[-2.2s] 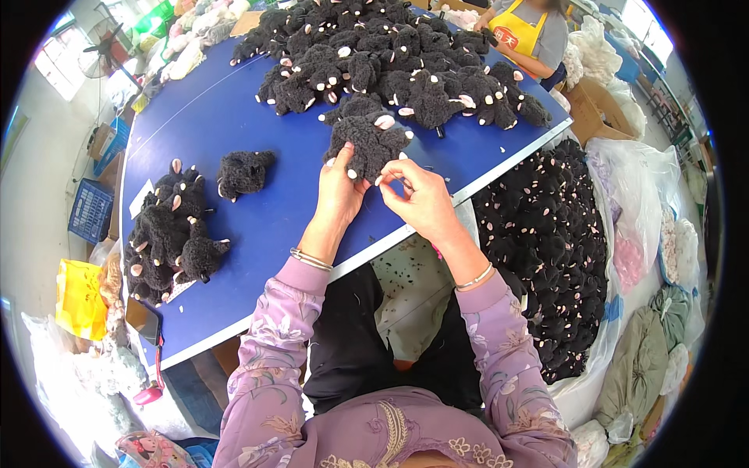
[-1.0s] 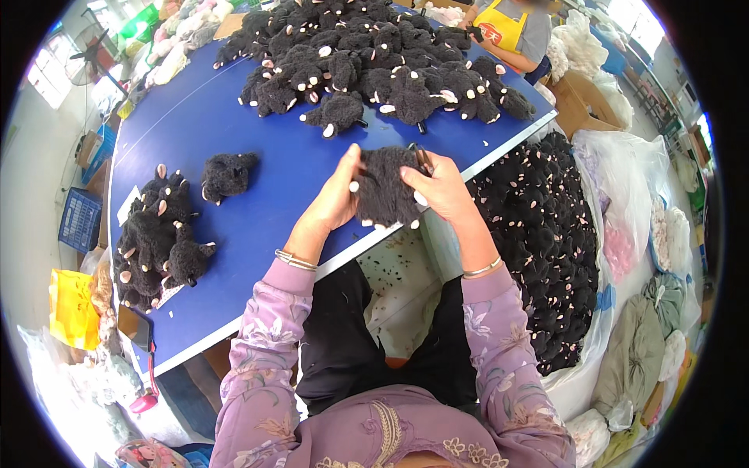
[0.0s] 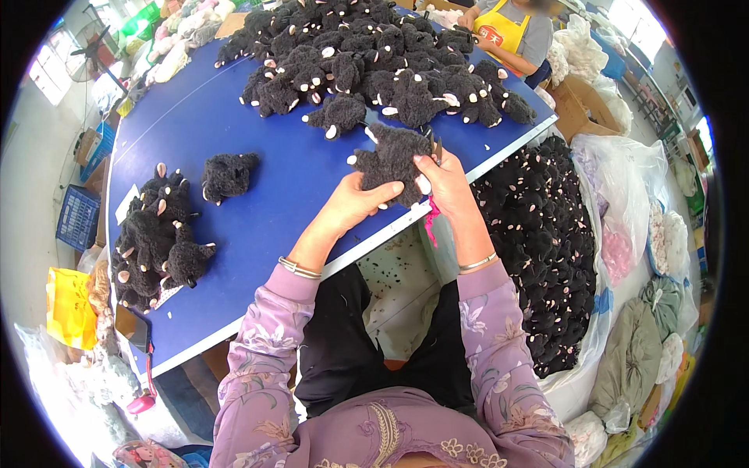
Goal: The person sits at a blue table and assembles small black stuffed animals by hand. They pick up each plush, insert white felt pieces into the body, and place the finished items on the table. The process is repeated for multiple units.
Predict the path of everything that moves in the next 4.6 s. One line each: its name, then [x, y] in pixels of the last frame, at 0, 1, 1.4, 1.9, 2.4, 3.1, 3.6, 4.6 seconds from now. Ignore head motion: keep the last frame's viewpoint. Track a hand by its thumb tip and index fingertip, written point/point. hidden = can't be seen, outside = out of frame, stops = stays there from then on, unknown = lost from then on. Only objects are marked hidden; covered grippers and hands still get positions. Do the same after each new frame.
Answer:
black plush sheep: [393, 161] [322, 126] [352, 132] [376, 157] [375, 153] hidden hidden hidden
black plush sheep: [339, 113] [339, 113] [339, 113] [339, 113] [339, 113] [339, 107] [387, 154] [385, 160]
thread snips with pink cord: [435, 152] [447, 157] [426, 161] [422, 165] [430, 164] [471, 145] [436, 158] [416, 174]
left hand: [396, 184]/[389, 185] [346, 149]/[346, 138] [377, 168]/[377, 157] [379, 163]/[383, 162] [362, 156]/[372, 152] [339, 122]/[332, 94] [371, 147]/[381, 143] [386, 161]/[380, 154]
right hand: [416, 156]/[408, 147] [435, 147]/[425, 155] [400, 161]/[404, 147] [391, 166]/[392, 163] [403, 163]/[402, 163] [457, 140]/[444, 146] [413, 157]/[414, 152] [400, 171]/[405, 172]

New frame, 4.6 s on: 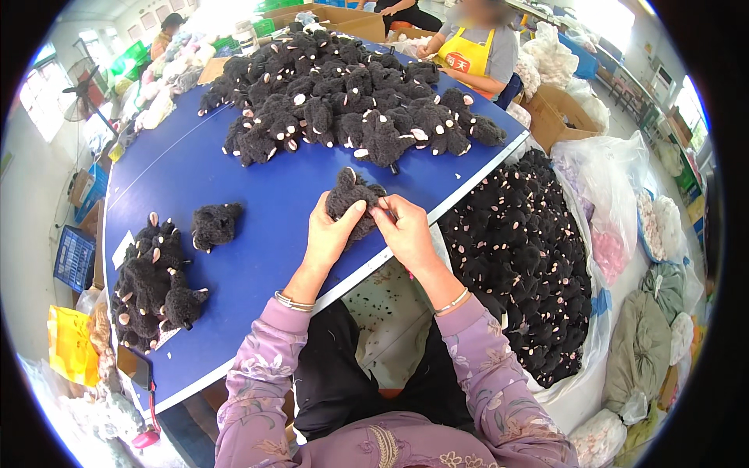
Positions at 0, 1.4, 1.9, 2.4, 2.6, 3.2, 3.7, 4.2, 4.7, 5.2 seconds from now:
black plush sheep: [355, 204] [350, 208] [355, 210] [345, 205] [347, 205] [351, 207] [351, 207] [354, 209] [354, 210] [381, 204]
thread snips with pink cord: [389, 212] [404, 203] [407, 198] [373, 210] [374, 210] [374, 210] [375, 208] [392, 209] [411, 212] [422, 189]
left hand: [358, 202]/[353, 196] [342, 191]/[347, 192] [350, 194]/[353, 197] [335, 189]/[340, 190] [339, 191]/[344, 191] [343, 191]/[347, 193] [344, 192]/[349, 193] [350, 195]/[355, 196] [329, 187]/[344, 184] [351, 194]/[359, 199]
right hand: [373, 211]/[378, 210] [381, 199]/[383, 204] [386, 197]/[384, 203] [372, 219]/[382, 227] [371, 214]/[389, 226] [369, 212]/[384, 220] [371, 211]/[383, 218] [376, 204]/[383, 207] [383, 218]/[387, 194] [400, 193]/[400, 194]

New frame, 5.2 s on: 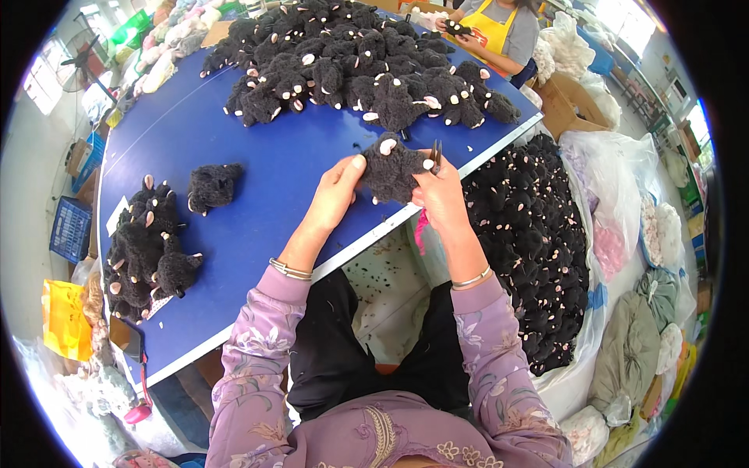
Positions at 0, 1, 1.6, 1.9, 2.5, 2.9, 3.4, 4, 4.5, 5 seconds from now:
black plush sheep: [392, 170] [359, 166] [350, 156] [341, 165] [362, 177] [378, 204] [386, 177] [356, 174] [348, 162] [358, 168]
thread snips with pink cord: [435, 158] [423, 176] [399, 191] [383, 214] [427, 168] [407, 169] [429, 162] [412, 175] [396, 177] [418, 167]
left hand: [360, 158]/[367, 165] [336, 150]/[346, 147] [325, 146]/[335, 146] [316, 145]/[328, 140] [336, 144]/[344, 147] [338, 144]/[362, 150] [378, 176]/[375, 164] [341, 151]/[347, 153] [332, 149]/[340, 149] [322, 143]/[330, 149]
right hand: [412, 160]/[412, 162] [401, 181]/[409, 178] [375, 187]/[386, 178] [366, 212]/[377, 203] [401, 175]/[409, 175] [384, 181]/[386, 171] [404, 164]/[402, 157] [390, 173]/[387, 175] [372, 179]/[377, 174] [395, 169]/[393, 171]

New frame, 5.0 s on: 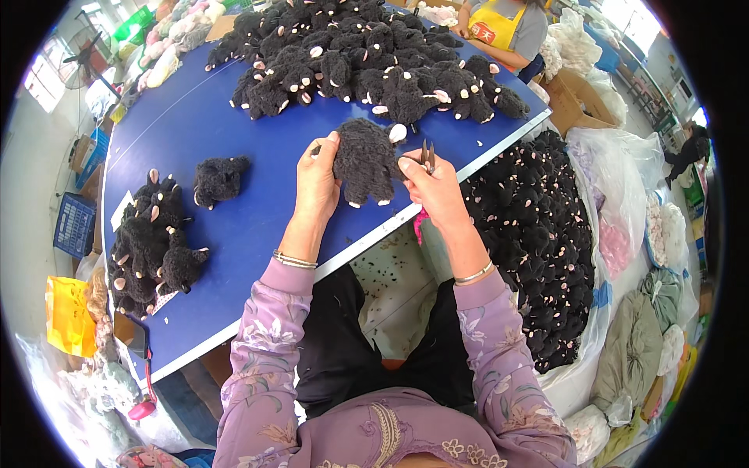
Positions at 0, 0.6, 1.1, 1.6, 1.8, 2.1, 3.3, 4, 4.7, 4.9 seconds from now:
black plush sheep: [366, 160] [569, 80] hidden hidden hidden hidden hidden hidden hidden hidden
black plush sheep: [405, 99] [405, 99] [395, 102] [390, 167] [384, 178] [374, 161] [366, 154] [396, 142] [351, 143] [354, 148]
thread snips with pink cord: [427, 160] [517, 140] [416, 121] [435, 130] [423, 140] [431, 133] [413, 169] [415, 165] stops
left hand: [330, 135]/[338, 142] [321, 138]/[345, 145] [343, 143]/[355, 147] [386, 170]/[382, 150] [374, 165]/[380, 160] [357, 152]/[365, 149] [337, 140]/[357, 149] [341, 143]/[356, 142] [331, 139]/[340, 136] [336, 140]/[345, 138]
right hand: [404, 162]/[402, 164] [519, 111]/[496, 102] [408, 125]/[405, 120] [414, 131]/[404, 131] [402, 142]/[401, 141] [402, 139]/[407, 144] [391, 173]/[392, 144] [406, 159]/[400, 154] [394, 160]/[398, 151] [390, 162]/[397, 152]

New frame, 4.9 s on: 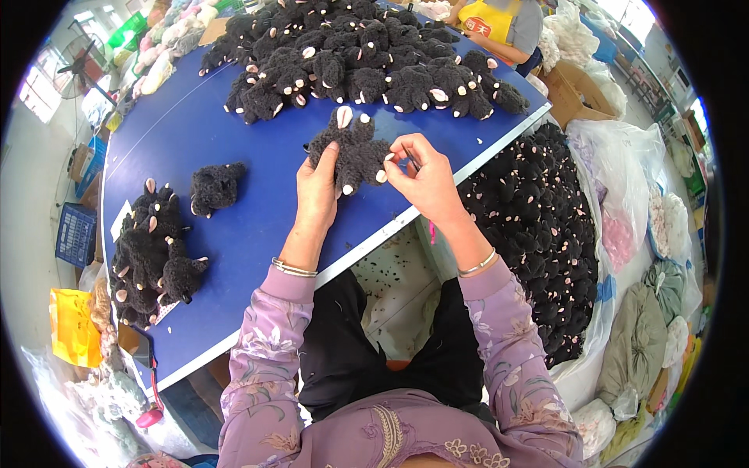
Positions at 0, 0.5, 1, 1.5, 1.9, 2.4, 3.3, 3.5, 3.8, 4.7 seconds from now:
black plush sheep: [350, 152] [345, 153] [340, 148] [342, 154] [332, 150] [334, 147] [355, 164] [371, 173] [370, 173] [376, 187]
thread snips with pink cord: [412, 163] [412, 167] [403, 171] [397, 177] [389, 187] [375, 179] [416, 155] [414, 161] [429, 147] [420, 155]
left hand: [332, 143]/[342, 141] [322, 141]/[332, 139] [317, 143]/[324, 140] [318, 141]/[327, 139] [308, 140]/[318, 143] [317, 143]/[322, 141] [333, 149]/[342, 152] [350, 151]/[357, 153] [351, 150]/[356, 153] [369, 167]/[372, 163]
right hand: [388, 164]/[396, 153] [397, 164]/[407, 158] [381, 172]/[385, 161] [383, 180]/[393, 171] [365, 184]/[378, 174] [356, 175]/[367, 173] [385, 160]/[389, 154] [394, 166]/[396, 167] [409, 148]/[400, 148] [402, 159]/[413, 168]

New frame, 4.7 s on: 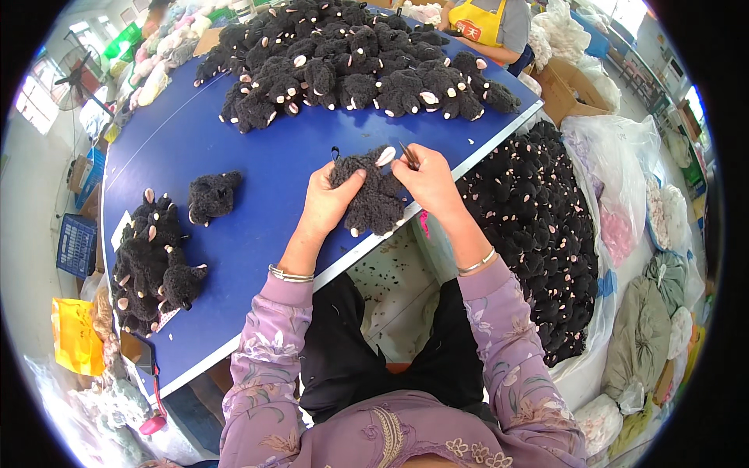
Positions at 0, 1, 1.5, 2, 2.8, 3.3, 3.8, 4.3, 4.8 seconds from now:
black plush sheep: [369, 191] [632, 179] hidden hidden hidden hidden hidden hidden hidden
black plush sheep: [400, 92] [400, 92] [391, 104] [354, 161] [357, 153] [369, 143] [366, 139] [311, 156] [323, 157]
thread snips with pink cord: [411, 158] [441, 113] [436, 107] [404, 155] [402, 149] [404, 148] [409, 144] [384, 162] [380, 163]
left hand: [361, 172]/[364, 168] [341, 153]/[349, 162] [342, 153]/[350, 160] [340, 155]/[357, 151] [338, 155]/[350, 157] [349, 158]/[362, 187] [355, 162]/[369, 174] [319, 147]/[334, 150] [340, 153]/[339, 144]
right hand: [394, 163]/[405, 171] [429, 112]/[424, 110] [414, 101]/[417, 115] [384, 153]/[400, 169] [373, 155]/[373, 151] [382, 147]/[395, 152] [382, 145]/[384, 148] [359, 167]/[364, 164] [364, 173]/[372, 168]

